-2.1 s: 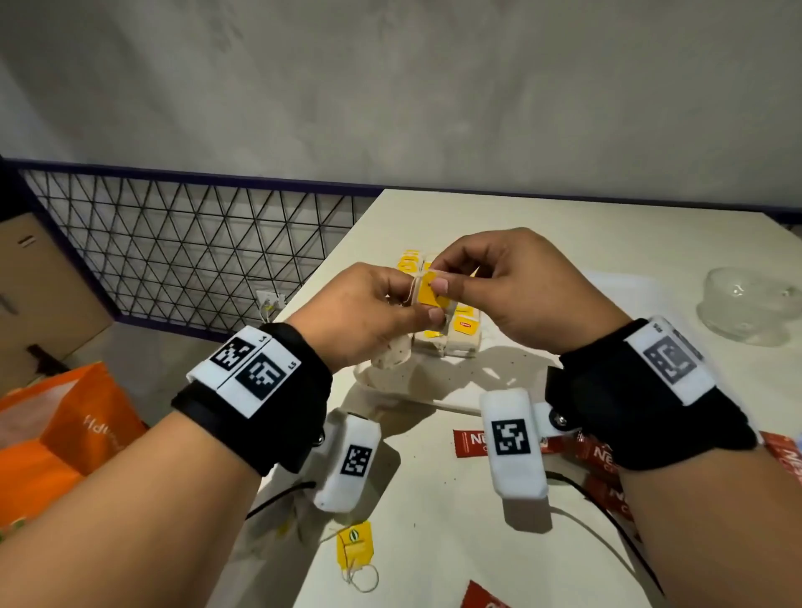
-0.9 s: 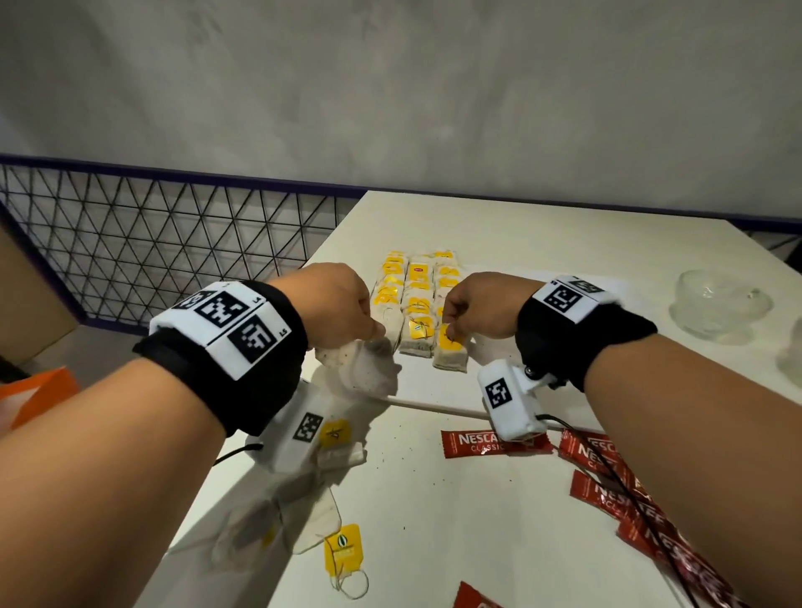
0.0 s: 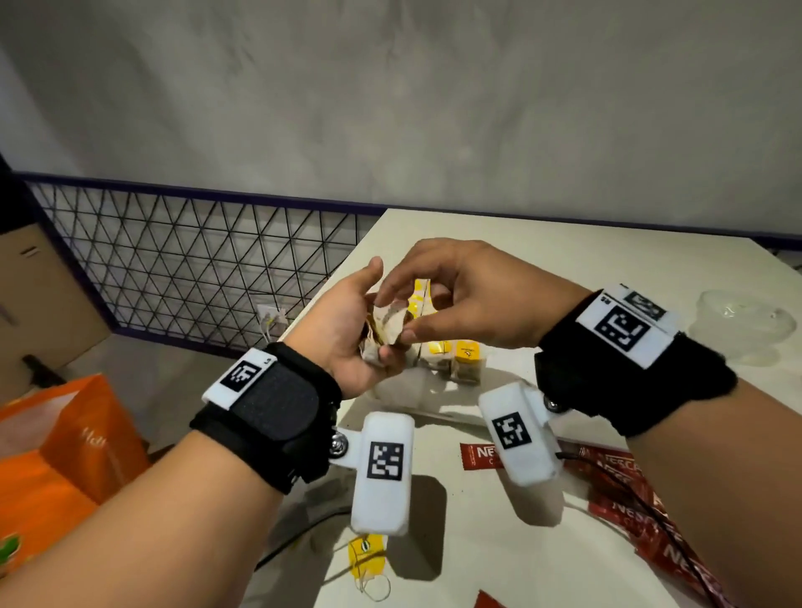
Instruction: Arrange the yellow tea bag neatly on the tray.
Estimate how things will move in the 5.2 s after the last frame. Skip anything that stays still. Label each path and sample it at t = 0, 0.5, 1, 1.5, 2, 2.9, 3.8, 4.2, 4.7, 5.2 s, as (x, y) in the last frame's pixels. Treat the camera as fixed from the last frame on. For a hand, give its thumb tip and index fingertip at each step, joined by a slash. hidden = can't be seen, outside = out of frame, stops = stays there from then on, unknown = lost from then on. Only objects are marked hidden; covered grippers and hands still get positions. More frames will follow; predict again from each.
tea bag with yellow tag: (386, 331) (421, 289) (427, 299) (432, 358) stops
tea bag with yellow tag: hidden hidden hidden hidden hidden (372, 347) (410, 297) (425, 316) (414, 300) (404, 343)
left hand: (385, 255)/(411, 293) (387, 244)/(409, 296) (434, 307)/(421, 316) (400, 333)/(380, 342) (402, 343)/(380, 354) (340, 256)/(404, 306) (400, 294)/(388, 285) (412, 286)/(407, 285) (423, 304)/(412, 312) (382, 345)/(356, 353)
right hand: (399, 332)/(379, 306) (412, 265)/(415, 265) (419, 277)/(423, 278) (423, 342)/(426, 334) (431, 351)/(436, 334) (389, 339)/(384, 320) (416, 284)/(412, 304) (408, 288)/(403, 286) (409, 287)/(411, 283) (417, 331)/(409, 331)

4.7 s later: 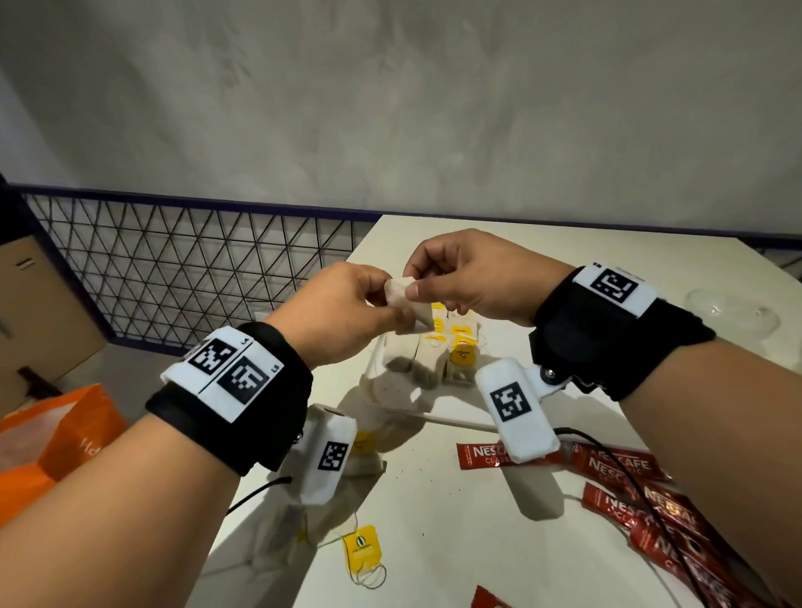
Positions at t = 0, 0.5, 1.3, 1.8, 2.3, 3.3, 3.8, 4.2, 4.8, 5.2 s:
tea bag with yellow tag: (409, 305) (400, 347) (396, 360) stops
tea bag with yellow tag: hidden hidden hidden hidden hidden (382, 315) (418, 301) (436, 303) (444, 304) (457, 363)
left hand: (418, 309)/(407, 316) (378, 349)/(353, 357) (375, 378)/(351, 377) (392, 348)/(374, 344) (397, 345)/(372, 345) (355, 220)/(404, 279) (433, 293)/(435, 294) (450, 299)/(426, 307) (452, 316)/(452, 317) (386, 350)/(359, 360)
right hand: (403, 292)/(406, 288) (413, 334)/(405, 335) (397, 339)/(409, 332) (454, 362)/(493, 358) (446, 371)/(483, 375) (405, 277)/(419, 301) (417, 284)/(424, 289) (436, 281)/(447, 289) (434, 283)/(439, 285) (451, 346)/(455, 343)

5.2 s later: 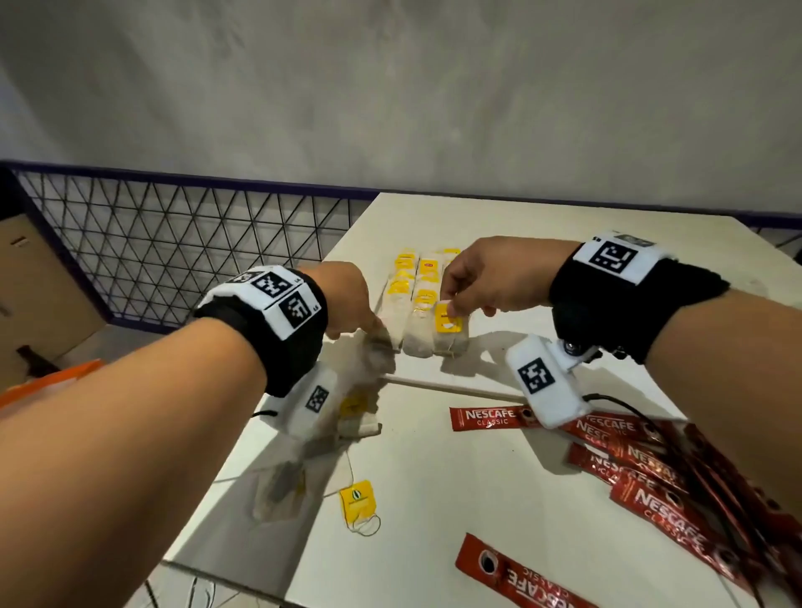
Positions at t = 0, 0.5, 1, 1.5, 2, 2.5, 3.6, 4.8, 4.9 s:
tea bag with yellow tag: (358, 417) (358, 417) (358, 417) (356, 411) (358, 403) (393, 335) (407, 302) (438, 288) (444, 313)
tea bag with yellow tag: (279, 490) (279, 490) (279, 490) (279, 490) (277, 493) (302, 460) (357, 321) hidden hidden
tea bag with yellow tag: (328, 473) (328, 473) (328, 473) (333, 443) (273, 463) (302, 422) (351, 338) hidden hidden
left hand: (381, 319)/(355, 329) (361, 344)/(347, 349) (349, 361)/(336, 359) (321, 419)/(308, 414) (287, 456)/(299, 447) (310, 437)/(311, 433) (385, 275)/(392, 304) (413, 284)/(401, 297) (407, 284)/(394, 295)
right hand: (444, 313)/(449, 310) (449, 332)/(454, 325) (393, 358)/(404, 353) (343, 413)/(356, 400) (355, 404)/(377, 397) (398, 341)/(405, 341) (407, 310)/(412, 303) (433, 266)/(436, 266) (438, 294)/(440, 293)

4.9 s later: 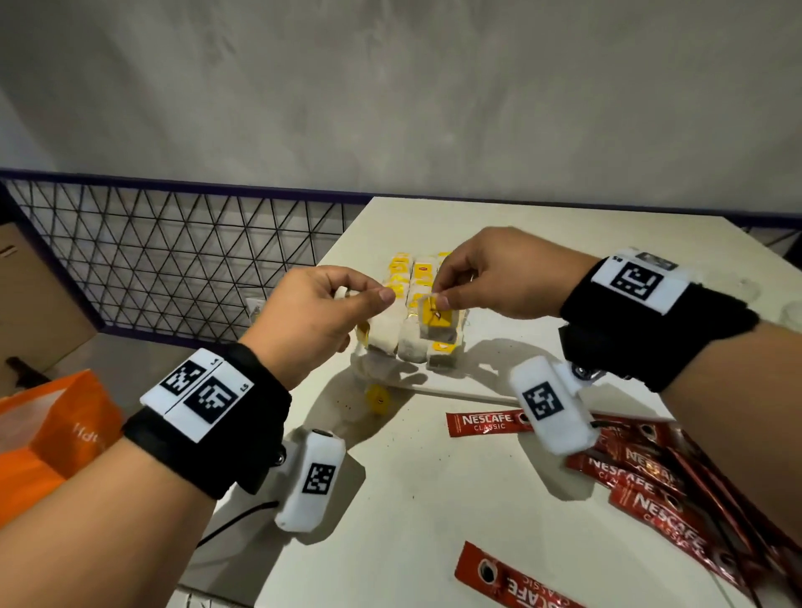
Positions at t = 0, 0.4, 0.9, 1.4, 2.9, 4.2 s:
tea bag with yellow tag: (439, 318) (439, 363) stops
tea bag with yellow tag: hidden (359, 332) (369, 298) (382, 259) (467, 172) (438, 292)
left hand: (401, 290)/(388, 301) (392, 299)/(382, 308) (382, 311)/(394, 316) (399, 272)/(398, 253) (425, 293)/(430, 297) (435, 296)/(430, 324)
right hand: (432, 299)/(434, 298) (437, 348)/(438, 345) (428, 309)/(424, 304) (408, 315)/(390, 288) (474, 185)/(466, 191) (441, 291)/(443, 298)

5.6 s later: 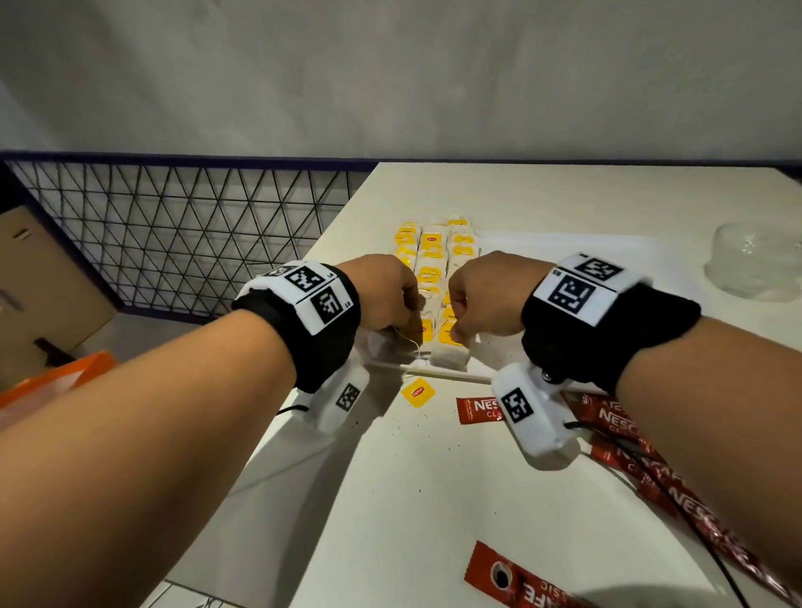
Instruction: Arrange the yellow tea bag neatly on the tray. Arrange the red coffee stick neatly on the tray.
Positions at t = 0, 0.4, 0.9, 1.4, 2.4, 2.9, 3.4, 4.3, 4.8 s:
tea bag with yellow tag: hidden (363, 254) (360, 234) (373, 202) (403, 254) (378, 299) (378, 334) (390, 335) (396, 336)
bunch of red coffee sticks: (645, 461) (645, 461) (645, 461) (645, 461) (645, 461) (645, 461) (645, 461) (645, 461) outside
left hand: (425, 324)/(412, 312) (378, 172)/(389, 239) (349, 138)/(412, 237) (402, 341)/(398, 329) (408, 257)/(388, 256) (380, 300)/(368, 292) (376, 326)/(368, 320) (547, 365)/(541, 338) (776, 577)/outside
right hand: (448, 333)/(464, 319) (402, 266)/(391, 239) (367, 204)/(363, 208) (380, 168)/(381, 179) (408, 230)/(401, 245) (415, 296)/(421, 296) (435, 341)/(441, 320) (547, 312)/(563, 302) outside

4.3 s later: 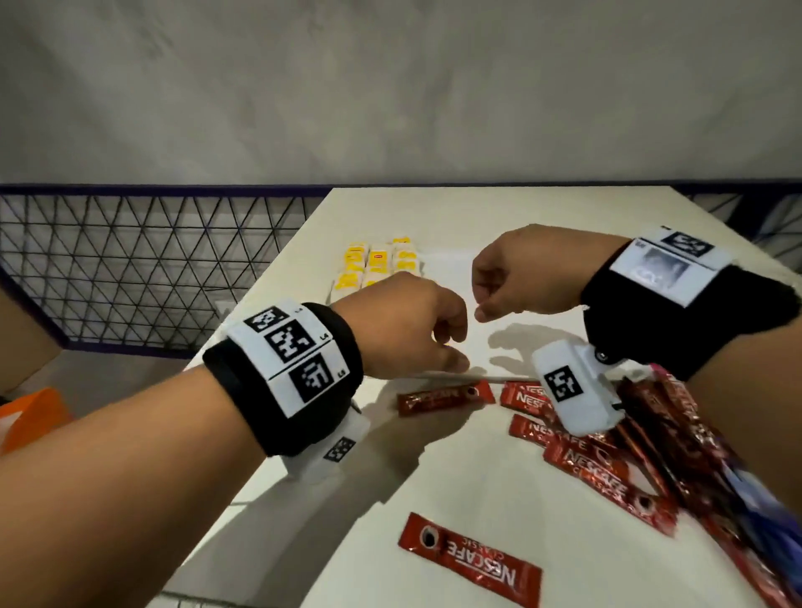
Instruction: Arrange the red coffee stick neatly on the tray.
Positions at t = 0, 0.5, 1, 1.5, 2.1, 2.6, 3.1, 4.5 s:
bunch of red coffee sticks: (633, 445) (674, 478) (677, 476) (648, 453) (619, 452) (606, 455) (576, 440) (553, 439)
red Nescafe coffee stick: (471, 559) (471, 559) (471, 559) (471, 559) (471, 559) (471, 559) (471, 559) (513, 390)
red Nescafe coffee stick: (445, 397) hidden hidden hidden (511, 455) (500, 448) (507, 456) (520, 497)
red Nescafe coffee stick: hidden (685, 427) (711, 417) (685, 430) (680, 429) (664, 409) (633, 412) (586, 381)
left hand: (467, 356)/(463, 335) (644, 510)/(680, 447) (659, 497)/(716, 444) (619, 490)/(675, 391) (590, 467)/(662, 419) (568, 471)/(651, 418) (548, 459)/(580, 405) (551, 433)/(530, 393)
right hand: (467, 312)/(481, 303) (680, 414)/(696, 404) (721, 435)/(738, 429) (690, 426)/(670, 413) (689, 419)/(671, 415) (714, 560)/(733, 491) (657, 461)/(703, 435) (609, 363)/(610, 374)

